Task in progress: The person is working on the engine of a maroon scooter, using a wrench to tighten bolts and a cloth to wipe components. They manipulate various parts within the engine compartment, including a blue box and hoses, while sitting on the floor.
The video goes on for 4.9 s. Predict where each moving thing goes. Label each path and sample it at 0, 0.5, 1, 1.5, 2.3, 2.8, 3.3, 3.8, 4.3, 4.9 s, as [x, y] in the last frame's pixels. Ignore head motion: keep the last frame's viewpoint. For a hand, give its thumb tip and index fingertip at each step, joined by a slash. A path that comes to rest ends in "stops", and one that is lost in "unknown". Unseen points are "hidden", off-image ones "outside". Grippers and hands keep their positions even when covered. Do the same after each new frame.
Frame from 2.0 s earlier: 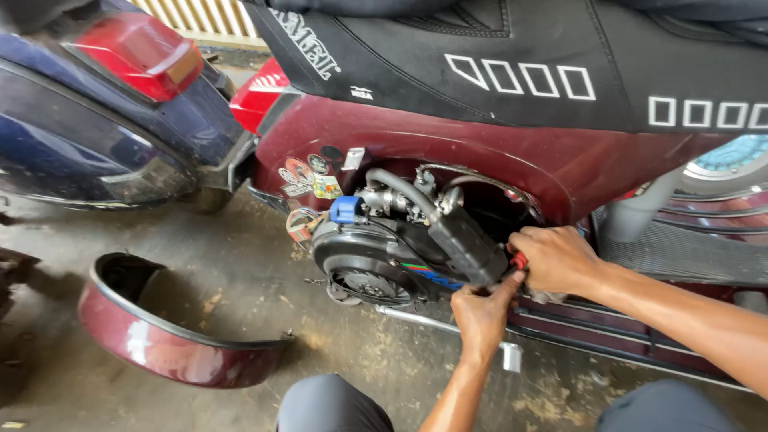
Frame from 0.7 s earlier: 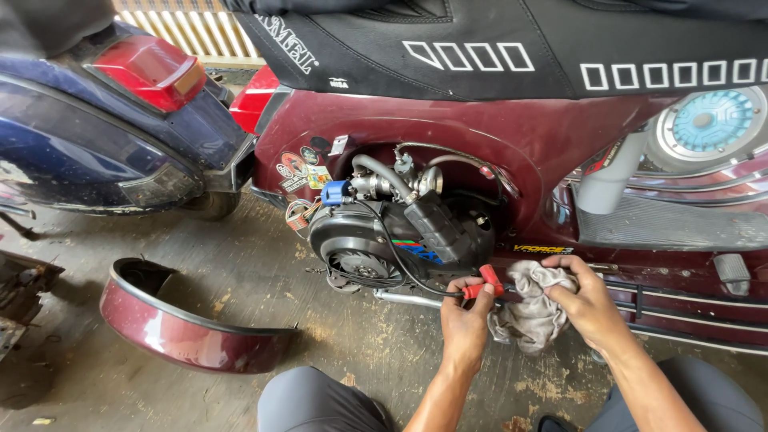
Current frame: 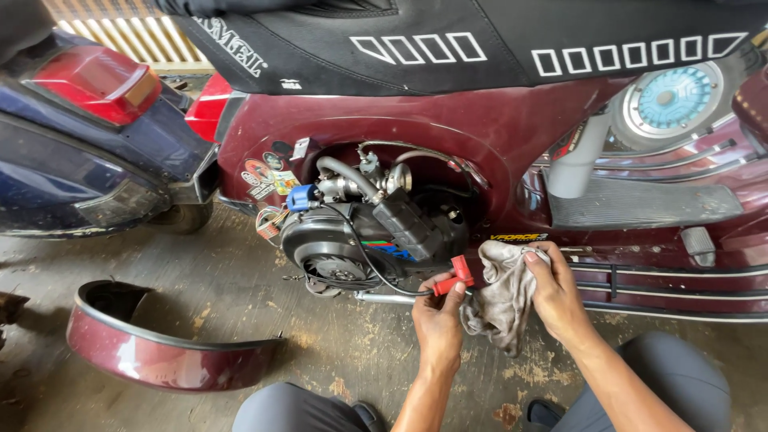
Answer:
red spark plug cap on black lead: [456, 277] [448, 278] [445, 279] [443, 276] [450, 277] [434, 294] [424, 299] [422, 283] [419, 266] [418, 265]
dirty grey cloth: [504, 294] [478, 290] [471, 281] [475, 275] [497, 269] [518, 210] [569, 224] stops
left hand: [462, 288]/[454, 277] [459, 287]/[451, 274] [455, 289]/[448, 271] [451, 287]/[447, 270] [455, 284]/[448, 267] [457, 290]/[443, 272] [473, 267]/[475, 269] [490, 238]/[500, 248] [509, 221]/[511, 227] [500, 227]/[504, 229]
right hand: [528, 258]/[520, 253] [471, 286]/[476, 264] [459, 285]/[454, 276] [459, 277]/[455, 256] [508, 246]/[499, 236] [546, 218]/[535, 206] [495, 198]/[496, 211] [469, 162]/[468, 143] [475, 175]/[475, 147] [460, 149]/[466, 143]

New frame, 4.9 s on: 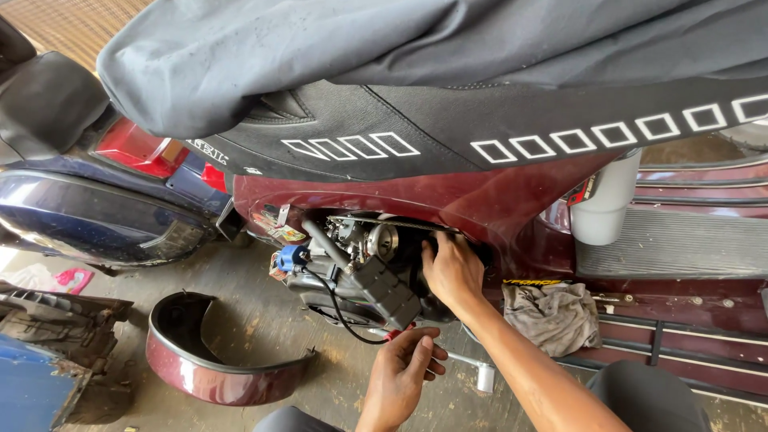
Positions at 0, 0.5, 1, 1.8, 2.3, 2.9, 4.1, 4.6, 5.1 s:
left hand: [426, 340]/[440, 337] [425, 339]/[439, 335] [413, 344]/[427, 335] [271, 268]/[281, 258] [267, 247]/[281, 243] [269, 248]/[283, 244] [311, 248]/[309, 249] [308, 247]/[307, 245] [306, 246]/[304, 243]
right hand: [428, 247]/[437, 240] [438, 258]/[442, 246] [440, 258]/[443, 247] [421, 265]/[426, 253] [425, 268]/[429, 261] [435, 260]/[443, 251] [424, 254]/[433, 238] [388, 251]/[396, 241] [455, 260]/[471, 247]

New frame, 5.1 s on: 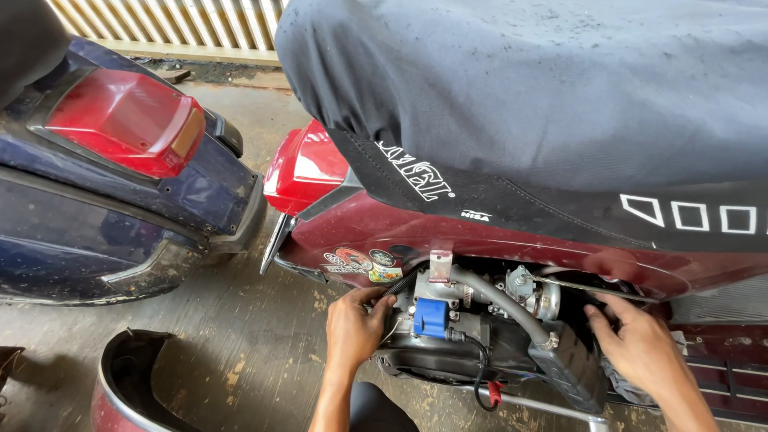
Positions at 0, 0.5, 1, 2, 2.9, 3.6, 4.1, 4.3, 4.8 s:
thin black hose: [397, 286] [399, 294] [404, 289] [400, 294] [650, 316] [662, 300] [656, 296] [648, 298] [639, 288]
left hand: [392, 298]/[382, 292] [376, 288]/[383, 301] [394, 303]/[390, 300] [386, 308]/[383, 305] [644, 322]/[642, 306] [639, 303]/[628, 292] [646, 303]/[630, 292] [654, 314]/[633, 291] [643, 305]/[626, 289]
right hand: [592, 316]/[599, 296] [598, 314]/[596, 295] [590, 315]/[598, 295] [608, 337]/[603, 316] [649, 334]/[629, 305] [680, 323]/[687, 297] [659, 306]/[671, 303] [653, 307]/[653, 309] [644, 313]/[624, 296]

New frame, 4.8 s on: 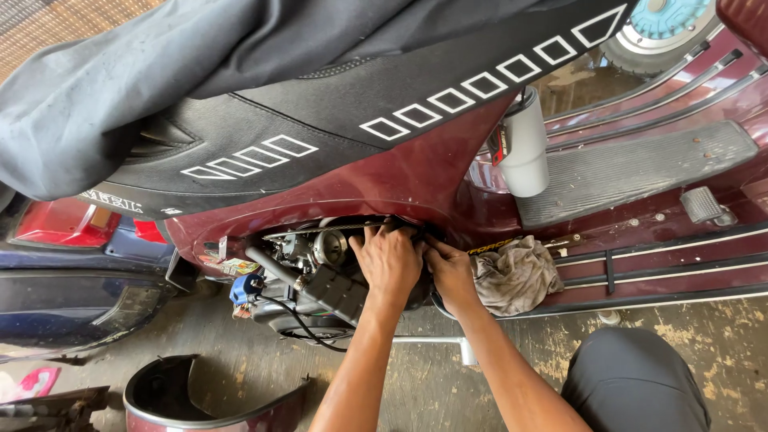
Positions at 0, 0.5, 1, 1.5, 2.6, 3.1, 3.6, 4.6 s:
left hand: [417, 249]/[408, 240] [417, 243]/[406, 239] [414, 238]/[410, 244] [415, 243]/[408, 241] [406, 242]/[408, 238] [405, 242]/[407, 241] stops

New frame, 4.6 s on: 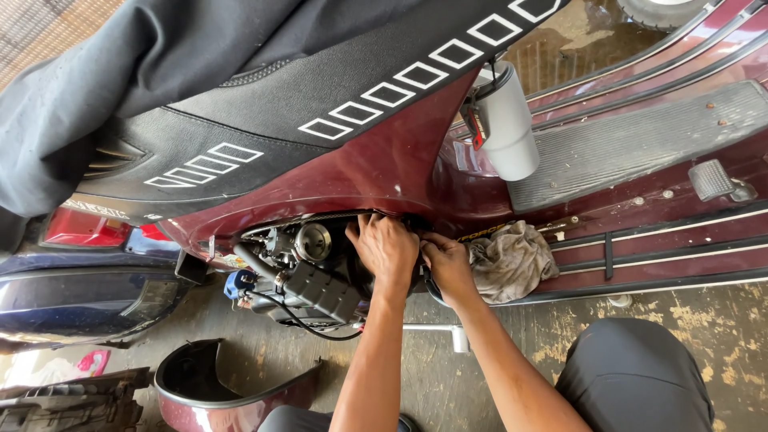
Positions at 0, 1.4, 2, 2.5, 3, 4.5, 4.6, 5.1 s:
thin black hose: [418, 226] [378, 231] [380, 234] [374, 234] hidden [279, 272] stops
left hand: [395, 229]/[399, 227] [381, 260]/[369, 260] [360, 243]/[364, 234] [365, 254]/[364, 233] [180, 320]/[192, 311] [275, 281]/[278, 279] [272, 280]/[278, 284] [274, 276]/[285, 277]
right hand: [424, 247]/[411, 240] [411, 249]/[399, 234] [395, 252]/[392, 239] [386, 249]/[379, 236] [293, 293]/[273, 277] [285, 288]/[275, 275] [288, 287]/[280, 274] [274, 290]/[261, 279]

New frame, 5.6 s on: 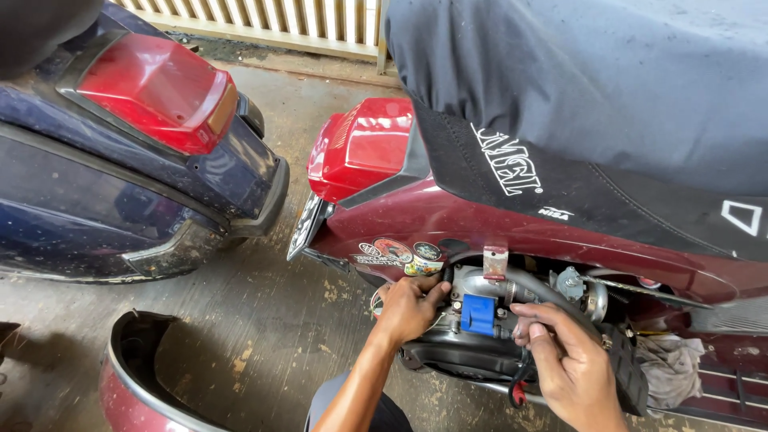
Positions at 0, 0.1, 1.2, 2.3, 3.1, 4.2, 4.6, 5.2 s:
left hand: [446, 287]/[442, 280] [448, 288]/[444, 279] [438, 273]/[432, 277] [434, 276]/[426, 273] [439, 276]/[422, 275] [438, 282]/[435, 285] stops
right hand: [532, 334]/[518, 312] [536, 337]/[522, 313] [670, 348]/[660, 322] [616, 309]/[604, 286] [525, 291]/[510, 272] [523, 303]/[508, 278] [519, 301]/[507, 281] [516, 303]/[504, 289]

